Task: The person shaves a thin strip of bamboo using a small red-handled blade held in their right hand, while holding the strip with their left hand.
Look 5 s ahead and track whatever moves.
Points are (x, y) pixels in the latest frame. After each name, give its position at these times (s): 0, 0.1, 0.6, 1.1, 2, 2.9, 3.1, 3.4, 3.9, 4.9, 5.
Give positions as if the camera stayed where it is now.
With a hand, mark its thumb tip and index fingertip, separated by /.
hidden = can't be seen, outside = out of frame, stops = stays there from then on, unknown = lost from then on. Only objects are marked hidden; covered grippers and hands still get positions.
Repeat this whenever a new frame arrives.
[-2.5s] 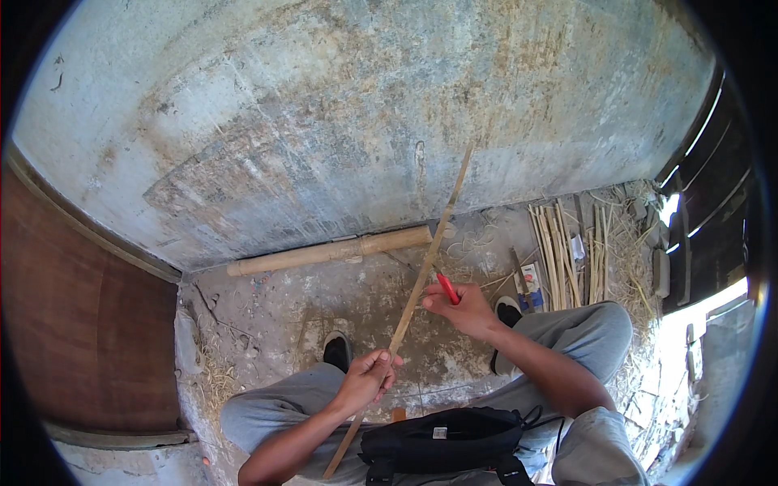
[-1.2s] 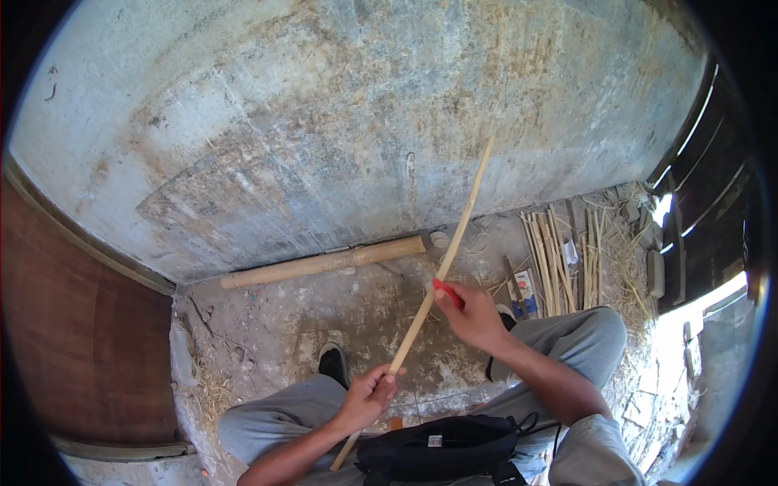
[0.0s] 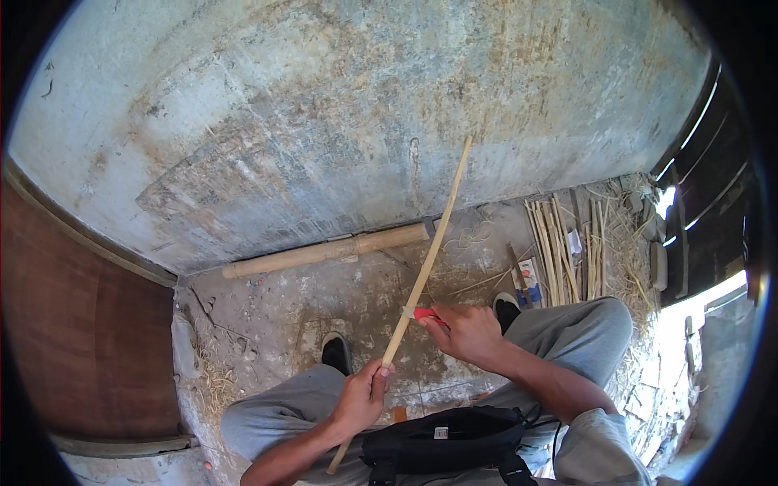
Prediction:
thin bamboo strip: (410, 309) (410, 307) (423, 330) (410, 302) (404, 313) (406, 308) (406, 307) (409, 318) (410, 307) stops
red-handled utility knife: (427, 315) (426, 313) (479, 257) (426, 312) (419, 317) (419, 319) (420, 316) (441, 284) (416, 330) stops
left hand: (387, 370)/(392, 370) (386, 370)/(392, 370) (385, 386)/(389, 386) (382, 366)/(388, 363) (382, 376)/(384, 370) (381, 368)/(383, 364) (382, 368)/(383, 365) (383, 378)/(383, 375) (385, 361)/(390, 363) stops
right hand: (428, 324)/(439, 316) (428, 322)/(440, 315) (467, 268)/(477, 269) (426, 316)/(430, 310) (419, 327)/(431, 320) (416, 326)/(424, 324) (416, 325)/(425, 322) (435, 297)/(441, 294) (414, 335)/(421, 332) (415, 342)/(426, 337) (415, 341)/(426, 336)

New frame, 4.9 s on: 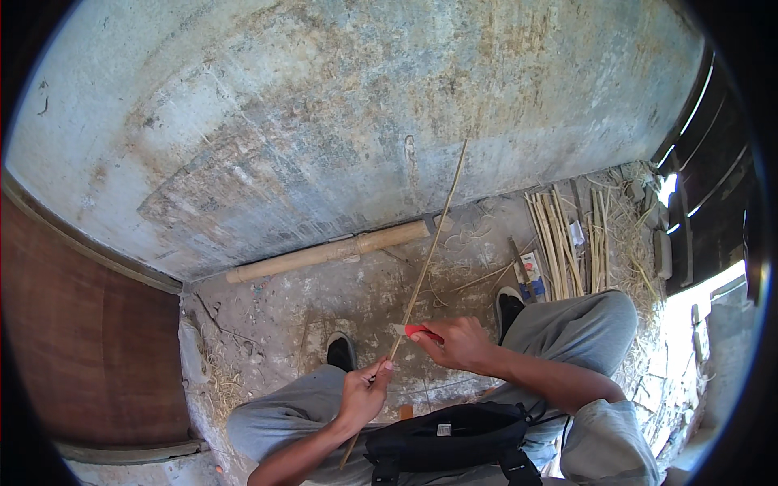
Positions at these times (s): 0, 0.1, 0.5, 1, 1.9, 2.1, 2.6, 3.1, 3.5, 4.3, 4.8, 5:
thin bamboo strip: (411, 306) (411, 306) (411, 305) (410, 306) (409, 313) (411, 315) (421, 314) (430, 304) (415, 310) (409, 304) stops
red-handled utility knife: (419, 330) (420, 331) (419, 330) (420, 327) (445, 269) (453, 259) (477, 233) (489, 221) (479, 224) (430, 301) (431, 296) (431, 291)
left hand: (389, 365)/(391, 359) (388, 365)/(391, 359) (388, 364)/(394, 363) (388, 362)/(395, 362) (381, 380)/(381, 374) (382, 381)/(381, 376) (380, 384)/(385, 380) (381, 379)/(390, 375) (382, 376)/(392, 376) (387, 377)/(386, 366) stops
right hand: (417, 340)/(428, 335) (417, 339)/(428, 334) (416, 338)/(428, 331) (416, 336)/(427, 328) (441, 273)/(447, 273) (448, 263)/(455, 266) (474, 232)/(480, 242) (486, 220)/(490, 227) (480, 225)/(482, 229) (428, 307)/(437, 306) (428, 303)/(439, 302) (427, 299)/(437, 297)

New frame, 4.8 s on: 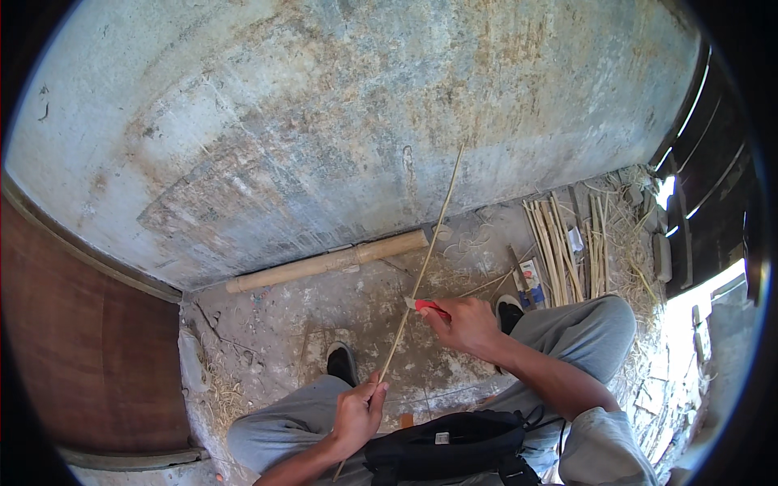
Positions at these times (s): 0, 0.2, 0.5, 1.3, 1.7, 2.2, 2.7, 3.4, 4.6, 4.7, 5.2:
thin bamboo strip: (406, 316) (404, 318) (411, 326) (411, 314) (414, 318) (417, 325) (423, 324) (410, 311) (424, 335) (432, 336) (402, 317)
red-handled utility knife: (429, 306) (429, 301) (446, 278) (436, 298) (444, 285) (465, 257) (494, 226) (437, 294) (486, 236) (499, 226) (433, 297)
left hand: (385, 386)/(383, 376) (383, 387)/(382, 376) (385, 392)/(384, 384) (384, 386)/(392, 380) (386, 390)/(391, 381) (385, 396)/(389, 387) (386, 393)/(389, 384) (383, 379)/(394, 377) (388, 397)/(396, 397) (390, 398)/(398, 398) (378, 375)/(393, 381)
right hand: (426, 314)/(437, 312) (426, 309)/(436, 307) (443, 285)/(451, 287) (432, 304)/(437, 302) (437, 295)/(446, 294) (460, 259)/(467, 263) (492, 225)/(494, 237) (434, 300)/(440, 301) (479, 240)/(487, 247) (492, 228)/(497, 238) (431, 300)/(435, 300)

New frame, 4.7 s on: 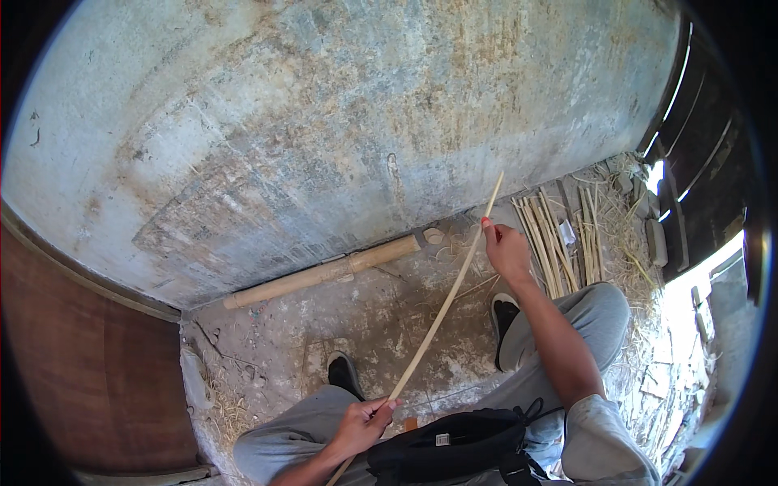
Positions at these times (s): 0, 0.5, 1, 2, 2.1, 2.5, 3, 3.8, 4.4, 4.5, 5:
thin bamboo strip: (428, 339) (397, 323) (400, 323) (399, 337) (398, 337) (399, 337) (397, 336) (396, 336) (397, 337) (397, 337) (403, 346)
red-handled utility knife: (489, 226) (426, 300) (414, 343) (415, 348) (415, 350) (416, 343) (414, 339) (412, 335) (421, 312) (420, 311) (448, 268)
left hand: (391, 402)/(399, 402) (377, 380)/(392, 386) (377, 378)/(392, 390) (381, 381)/(402, 393) (381, 382)/(402, 394) (381, 382)/(398, 399) (378, 381)/(393, 400) (378, 380)/(391, 399) (377, 384)/(390, 405) (377, 386)/(389, 407) (374, 397)/(385, 417)
right hand: (481, 228)/(487, 238) (424, 304)/(428, 304) (412, 351)/(422, 347) (412, 356)/(421, 350) (412, 358)/(421, 352) (412, 354)/(423, 348) (411, 348)/(423, 341) (411, 346)/(422, 338) (418, 321)/(431, 318) (420, 315)/(431, 311) (441, 272)/(452, 275)

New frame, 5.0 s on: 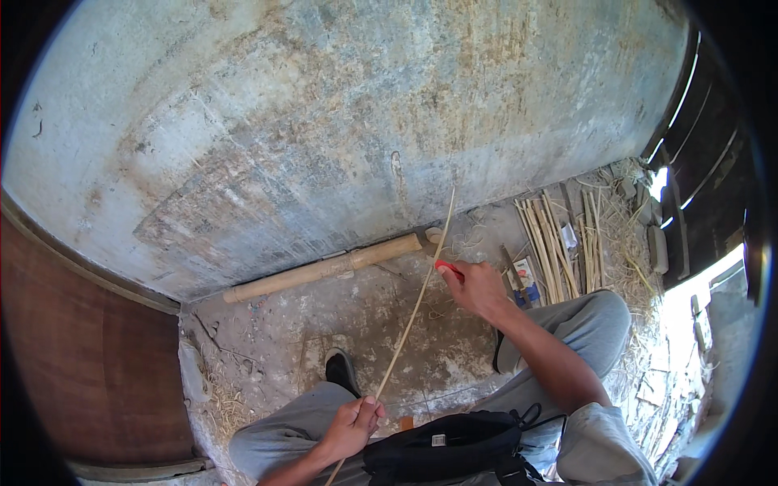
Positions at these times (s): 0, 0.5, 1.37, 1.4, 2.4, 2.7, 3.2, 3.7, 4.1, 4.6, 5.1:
thin bamboo strip: (401, 345) (391, 357) (408, 331) (407, 332) (414, 297) (417, 285) (420, 281) (417, 283) (408, 285) (356, 322) (515, 147)
red-handled utility knife: (449, 267) (453, 260) (464, 275) (464, 275) (488, 251) (492, 250) (482, 260) (479, 259) (474, 260) (422, 317) (510, 240)
left hand: (371, 396)/(381, 416) (351, 420)/(360, 438) (365, 392)/(387, 412) (367, 391)/(389, 411) (359, 361)/(351, 347) (352, 338)/(344, 327) (338, 337)/(333, 328) (339, 337)/(334, 328) (342, 332)/(333, 326) (312, 332)/(309, 329) (336, 339)/(324, 321)
right hand: (441, 271)/(452, 274) (449, 258)/(458, 265) (442, 267)/(444, 280) (441, 268)/(443, 280) (464, 244)/(474, 253) (469, 243)/(478, 253) (459, 254)/(461, 263) (460, 253)/(455, 251) (455, 258)/(453, 263) (428, 319)/(420, 308) (479, 232)/(476, 230)

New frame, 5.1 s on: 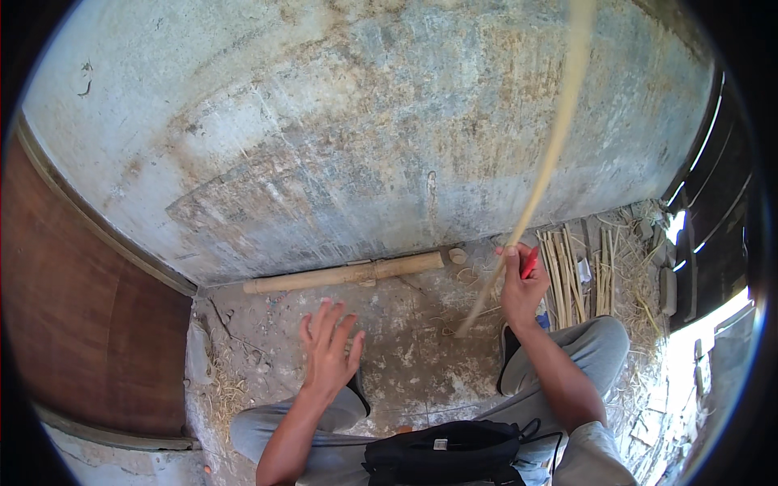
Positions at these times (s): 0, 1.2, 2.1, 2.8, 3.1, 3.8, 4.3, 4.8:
thin bamboo strip: (542, 180) (416, 329) (393, 345) (393, 348) (395, 346) (399, 353) stops
red-handled utility knife: (529, 264) (435, 325) (416, 337) (416, 338) (424, 324) (439, 306) (445, 299) (482, 266)
left hand: (358, 337)/(350, 317) (406, 356)/(410, 353) (387, 357)/(396, 362) (384, 368)/(392, 374) (383, 371)/(392, 376) (384, 378)/(392, 384) (385, 382)/(392, 387) (378, 390)/(385, 395)
right hand: (502, 253)/(499, 252) (416, 327)/(421, 330) (413, 346)/(421, 336) (415, 347)/(423, 334) (422, 333)/(431, 323) (438, 313)/(445, 309) (444, 304)/(452, 301) (480, 267)/(483, 268)

